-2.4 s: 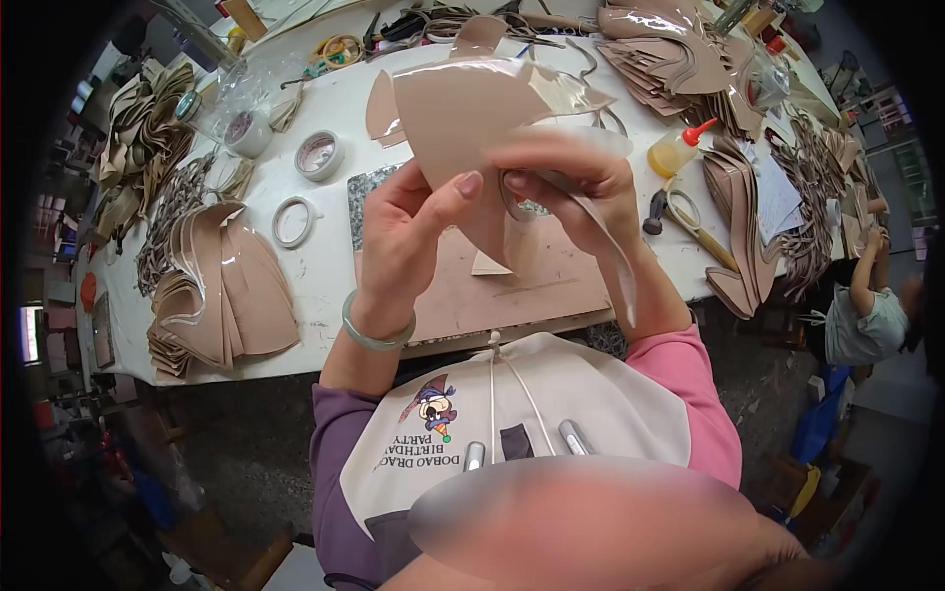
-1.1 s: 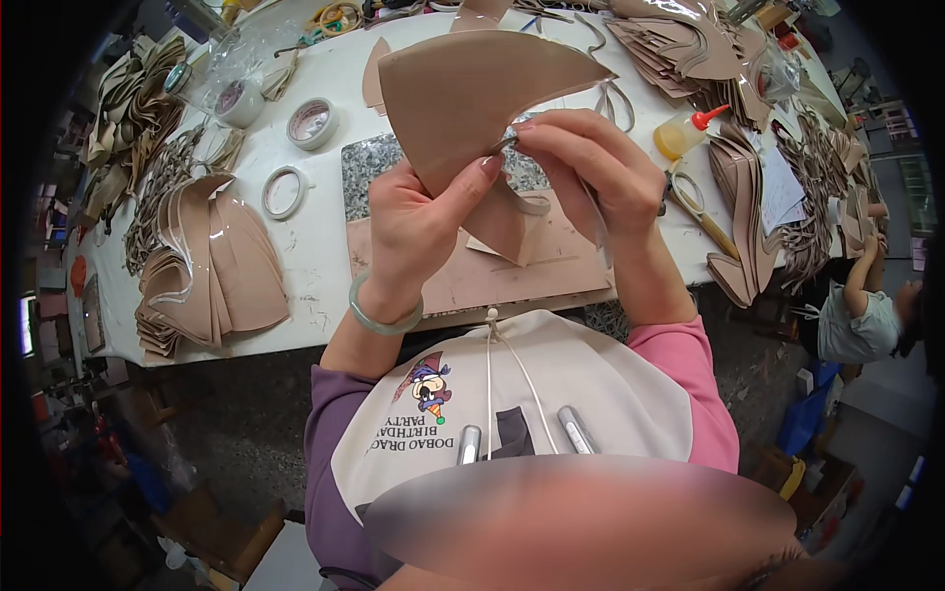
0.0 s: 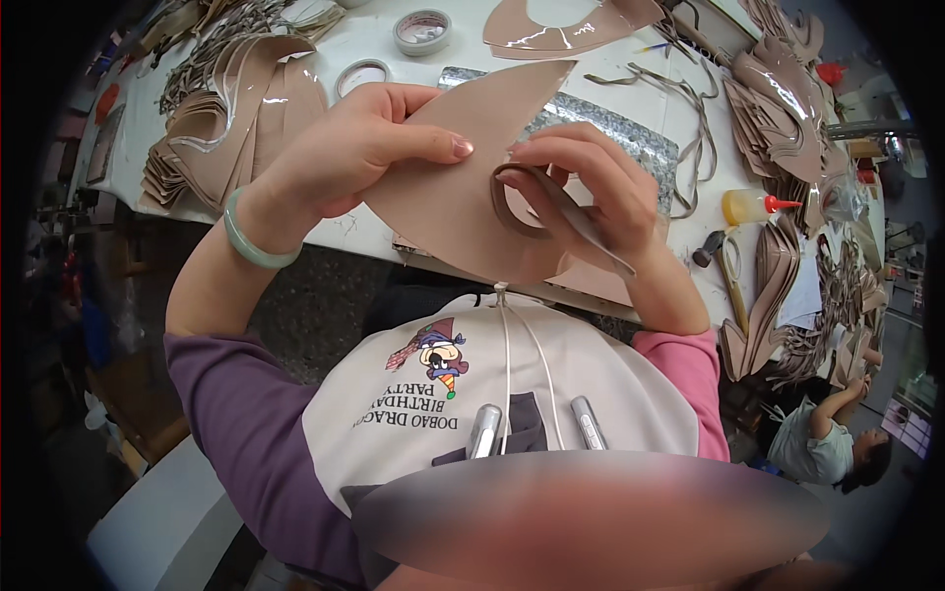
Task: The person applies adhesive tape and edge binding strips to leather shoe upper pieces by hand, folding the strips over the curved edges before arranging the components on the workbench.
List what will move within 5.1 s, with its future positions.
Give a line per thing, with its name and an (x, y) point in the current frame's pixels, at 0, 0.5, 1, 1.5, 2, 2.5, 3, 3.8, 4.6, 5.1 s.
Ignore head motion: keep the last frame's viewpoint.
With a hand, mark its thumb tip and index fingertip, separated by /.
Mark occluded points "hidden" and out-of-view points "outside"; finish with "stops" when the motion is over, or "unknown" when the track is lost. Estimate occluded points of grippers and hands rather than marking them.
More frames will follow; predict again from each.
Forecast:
beige patent leather shoe upper: (450, 199) (471, 209) (479, 216) (486, 230) (492, 235) (498, 236) (517, 227) (790, 55) (726, 3) (726, 3)
taupe edge binding strip: (517, 174) (521, 204) (519, 206) (522, 212) (522, 216) (526, 220) (531, 213) (800, 72) hidden hidden
beige patent leather shoe upper: (561, 33) (561, 33) (561, 33) (561, 33) (561, 33) (561, 33) (561, 33) (561, 33) (582, 33) (586, 25)
left hand: (468, 146)/(485, 131) (491, 184)/(505, 154) (491, 193)/(504, 152) (521, 190)/(517, 166) (523, 197)/(520, 177) (530, 206)/(528, 182) (522, 195)/(532, 162) outside (564, 30)/(543, 5) (585, 9)/outside
right hand: (514, 177)/(517, 157) (532, 190)/(537, 177) (536, 185)/(544, 162) (550, 168)/(554, 159) (571, 156)/(575, 119) (588, 143)/(597, 111) (620, 119)/(616, 69) unknown

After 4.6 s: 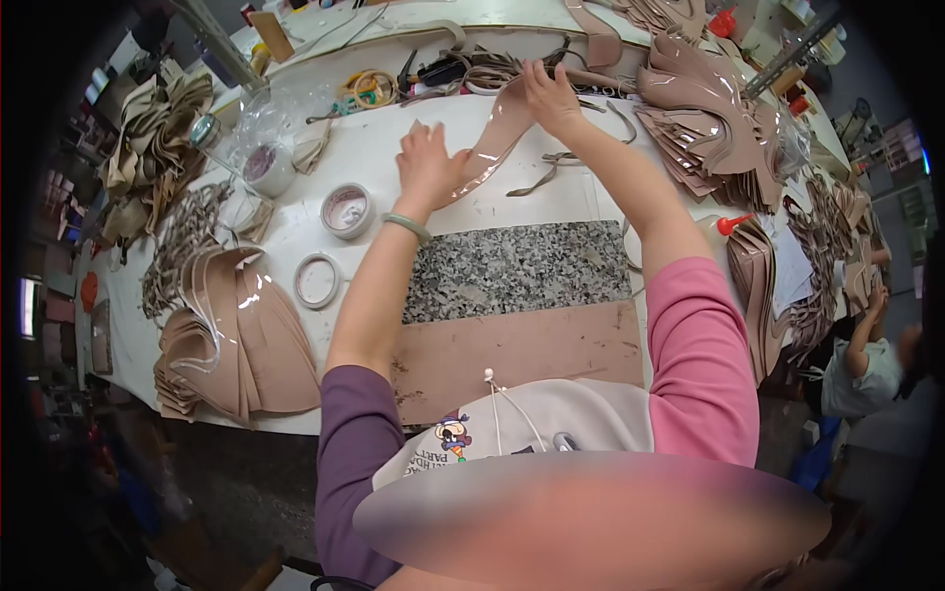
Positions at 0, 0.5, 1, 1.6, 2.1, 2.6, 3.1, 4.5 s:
beige patent leather shoe upper: (484, 151) (482, 160) (436, 257) (443, 329) (515, 332) (539, 335) (545, 321) (572, 399)
thin white adhesive tape roll: (706, 294) (706, 294) (706, 294) (706, 294) (700, 286) (704, 301) (599, 373) (594, 370)
left hand: (468, 153)/(439, 134) (475, 128)/(468, 94) (297, 209)/(339, 176) (479, 433)/(467, 385) (548, 387)/(527, 323) (556, 369)/(547, 327) (543, 366)/(559, 350) (512, 413)/(515, 402)
right hand: (535, 96)/(531, 78) (491, 117)/(487, 104) (452, 208)/(416, 181) (531, 277)/(498, 250) (689, 284)/(706, 266) (714, 304)/(703, 291) (611, 387)/(560, 383) (533, 364)/(522, 358)

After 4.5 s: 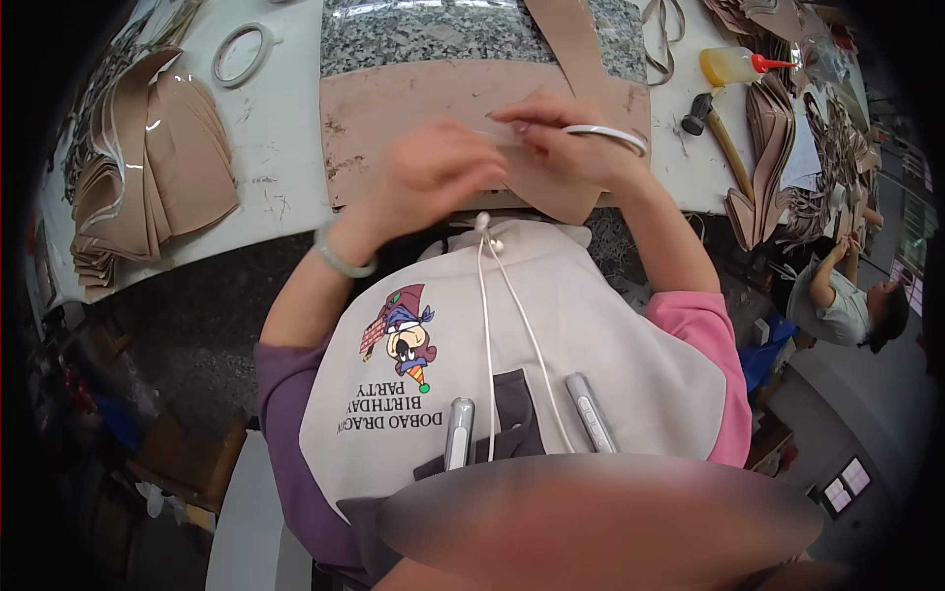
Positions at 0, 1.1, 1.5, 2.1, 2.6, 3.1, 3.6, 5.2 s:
beige patent leather shoe upper: (569, 177) (541, 146) (530, 169) (546, 181) (569, 178) (584, 175) (478, 159) (497, 121)
thin white adhesive tape roll: (605, 140) (571, 179) (592, 194) (608, 200) (640, 167) (639, 135) (557, 124) outside
left hand: (487, 183)/(493, 168) (467, 137)/(464, 125) (461, 167)/(498, 143) (488, 165)/(538, 155) (515, 169)/(558, 152) (544, 173)/(572, 150) (444, 140)/(468, 119) (496, 116)/(495, 80)
right hand: (520, 124)/(505, 117) (514, 148)/(522, 147) (540, 161)/(544, 160) (561, 161)/(564, 159) (585, 149)/(583, 143) (586, 136)/(584, 133) (495, 120)/(495, 114) (476, 24)/(469, 22)

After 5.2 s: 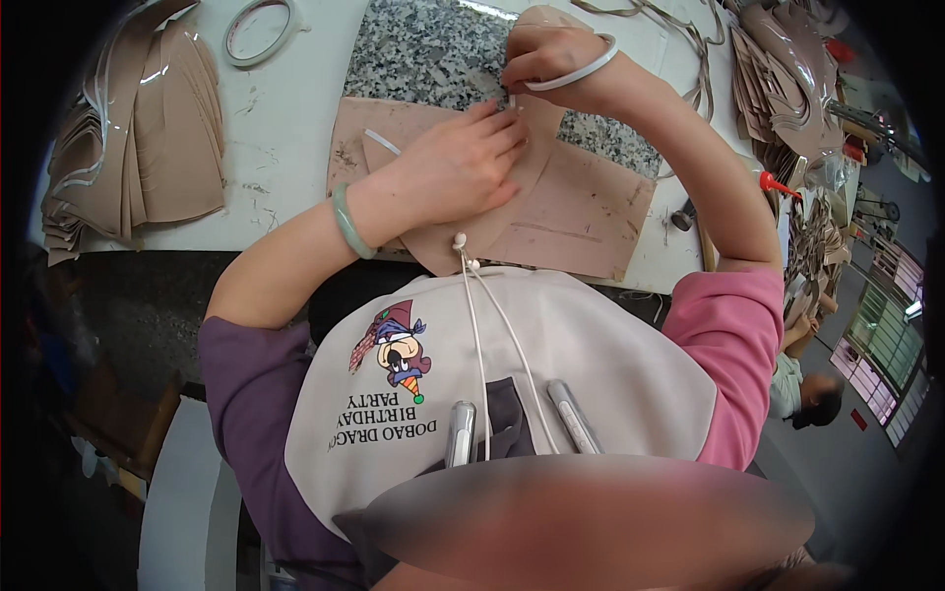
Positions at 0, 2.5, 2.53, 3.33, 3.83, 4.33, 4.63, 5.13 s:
beige patent leather shoe upper: (509, 192) (655, 232) (660, 236) (673, 239) (682, 240) (660, 226) (606, 186) (577, 164)
thin white adhesive tape roll: (573, 64) (763, 275) (767, 279) (781, 287) (804, 287) (777, 260) (734, 293) hidden
left hand: (509, 184)/(519, 146) (672, 206)/(690, 176) (674, 208)/(693, 176) (680, 205)/(705, 173) (674, 194)/(702, 165) (673, 198)/(696, 172) (684, 187)/(682, 168) (563, 145)/(573, 122)
right hand: (521, 80)/(515, 76) (713, 213)/(722, 190) (717, 217)/(726, 194) (732, 223)/(744, 197) (761, 231)/(768, 193) (727, 216)/(722, 196) (706, 243)/(697, 230) (706, 205)/(710, 221)

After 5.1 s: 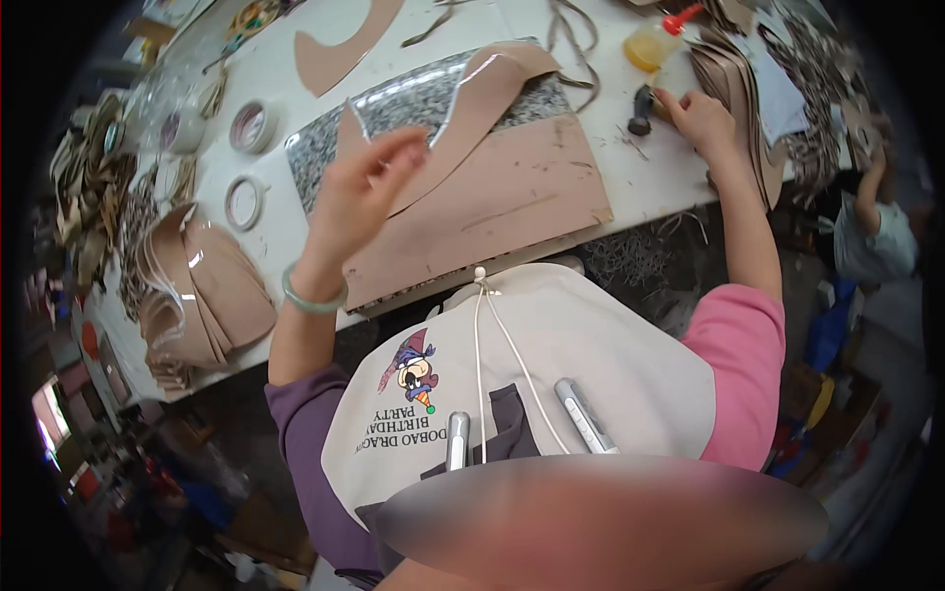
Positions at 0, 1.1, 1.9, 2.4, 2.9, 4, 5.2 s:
beige patent leather shoe upper: (443, 155) (318, 208) (290, 190) (301, 176) (315, 147) (349, 144) (366, 205)
white tape backing paper strip: hidden (362, 168) (347, 173) (746, 253) hidden hidden hidden
white tape backing paper strip: hidden hidden (306, 132) (304, 120) (390, 123) (698, 225) hidden
left hand: (412, 153)/(419, 131) (376, 205)/(385, 184) (327, 193)/(335, 180) (312, 170)/(323, 159) (393, 190)/(403, 172) (338, 166)/(363, 159) (381, 240)/(392, 204)
right hand: (657, 96)/(685, 110) (405, 178)/(391, 168) (374, 135)/(372, 149) (754, 239)/(757, 230) (428, 171)/(410, 154) (710, 249)/(713, 251) (446, 191)/(432, 188)

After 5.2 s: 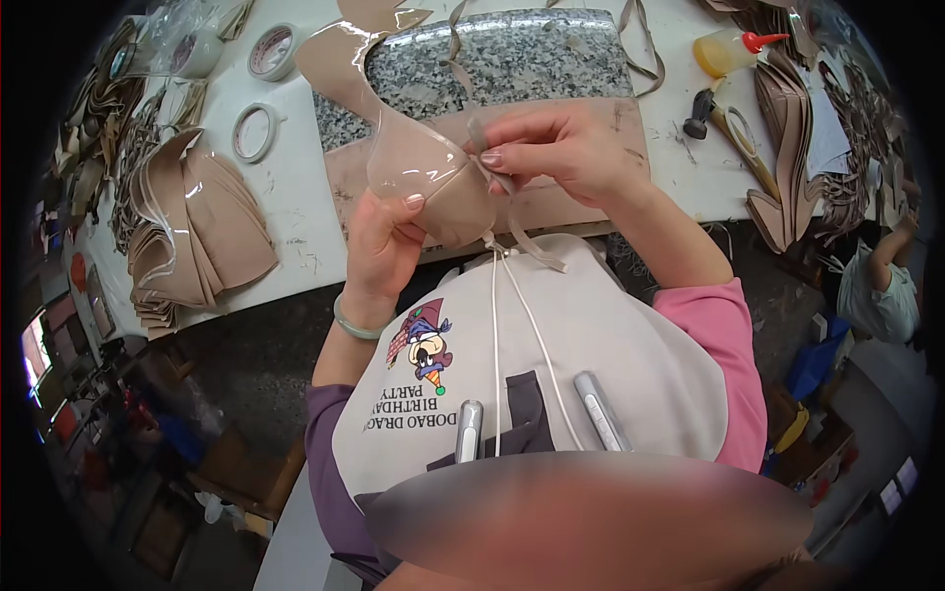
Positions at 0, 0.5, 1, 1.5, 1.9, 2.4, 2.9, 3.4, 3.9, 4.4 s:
beige patent leather shoe upper: (406, 155) (415, 155) (415, 155) (409, 150) (410, 138) (419, 124) (425, 113) (445, 99) (460, 91) (461, 86)
taupe edge binding strip: (487, 160) (483, 158) (480, 160) (498, 159) (507, 152) (510, 127) (519, 112) (531, 97) (545, 88) (543, 77)
left hand: (411, 196)/(427, 157) (416, 198)/(433, 160) (420, 200)/(435, 157) (421, 194)/(431, 144) (413, 179)/(423, 125) (407, 155)/(419, 105) (409, 145)/(425, 99) (414, 130)/(437, 86) (424, 112)/(454, 78) (416, 102)/(448, 65)
right hand: (495, 154)/(477, 147) (488, 157)/(472, 153) (488, 162)/(474, 157) (505, 153)/(485, 145) (513, 147)/(497, 148) (526, 132)/(508, 127) (543, 128)/(521, 121) (556, 127)/(535, 108) (557, 131)/(540, 113) (549, 139)/(535, 118)

